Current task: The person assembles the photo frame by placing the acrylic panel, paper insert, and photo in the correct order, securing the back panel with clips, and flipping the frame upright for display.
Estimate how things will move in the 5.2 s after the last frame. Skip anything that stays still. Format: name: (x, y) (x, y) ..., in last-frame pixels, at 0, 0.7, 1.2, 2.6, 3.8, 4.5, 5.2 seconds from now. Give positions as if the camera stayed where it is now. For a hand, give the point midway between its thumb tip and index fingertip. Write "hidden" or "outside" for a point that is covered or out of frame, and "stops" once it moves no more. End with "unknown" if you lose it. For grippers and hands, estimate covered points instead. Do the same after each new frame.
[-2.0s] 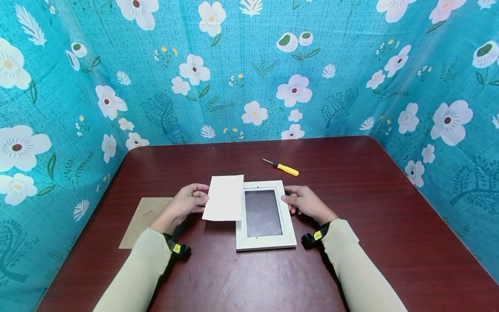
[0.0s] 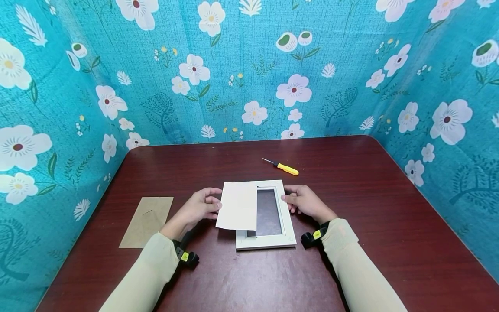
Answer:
white photo sheet: (238, 205) (245, 208) (249, 209) (256, 209) (261, 209) stops
left hand: (226, 199) (231, 201) (236, 201) (244, 201) (247, 202) stops

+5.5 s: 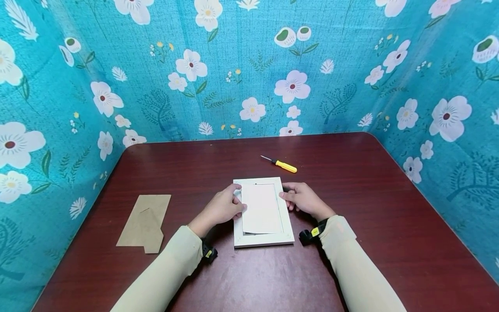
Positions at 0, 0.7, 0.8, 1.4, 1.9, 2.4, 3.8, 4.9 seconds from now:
left hand: (249, 197) (251, 201) (251, 202) (249, 202) (249, 201) (249, 200) (199, 197) (174, 202)

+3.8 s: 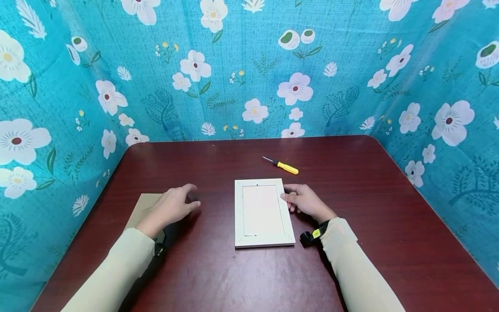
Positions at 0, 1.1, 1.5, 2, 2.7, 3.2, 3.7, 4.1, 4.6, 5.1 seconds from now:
left hand: (201, 197) (177, 201) (167, 200) (156, 202) (153, 208) (154, 208) (155, 205) (151, 196) (138, 198) (135, 207)

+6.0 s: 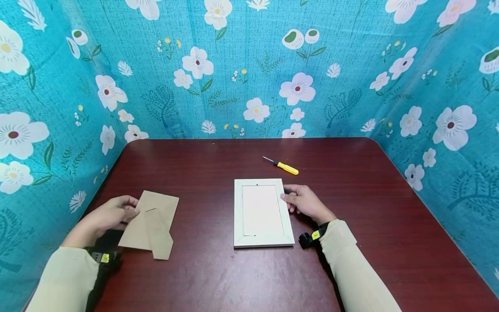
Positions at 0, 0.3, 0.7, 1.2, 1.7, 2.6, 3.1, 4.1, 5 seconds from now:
brown back panel with stand: (150, 220) (151, 219) (153, 215) (159, 209) (166, 207) (179, 200) (188, 196) (202, 198) (217, 201)
left hand: (143, 209) (145, 207) (145, 204) (149, 201) (155, 198) (168, 192) (176, 189) (190, 190) (205, 193)

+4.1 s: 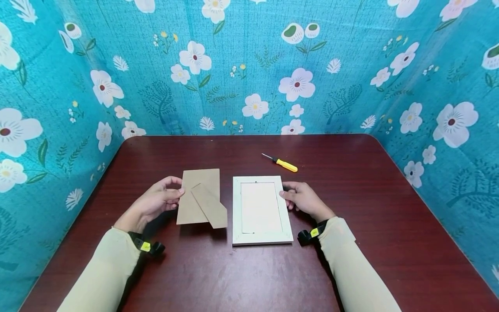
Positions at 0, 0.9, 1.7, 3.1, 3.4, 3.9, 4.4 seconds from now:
brown back panel with stand: (200, 196) (215, 199) (227, 201) (245, 202) (249, 202) (254, 204) (258, 205)
left hand: (188, 188) (203, 191) (215, 193) (234, 194) (237, 194) (242, 195) (246, 196)

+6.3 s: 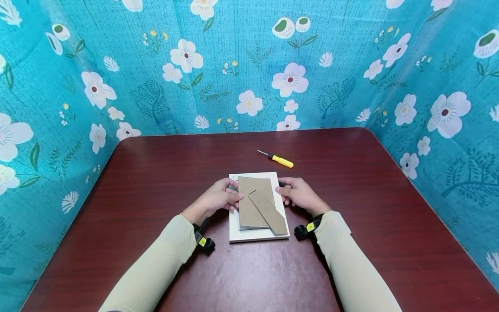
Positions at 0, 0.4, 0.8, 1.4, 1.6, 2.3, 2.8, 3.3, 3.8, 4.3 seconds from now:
left hand: (245, 193) (245, 193) (245, 195) (245, 194) (247, 195) (251, 195) (261, 206) (263, 210) stops

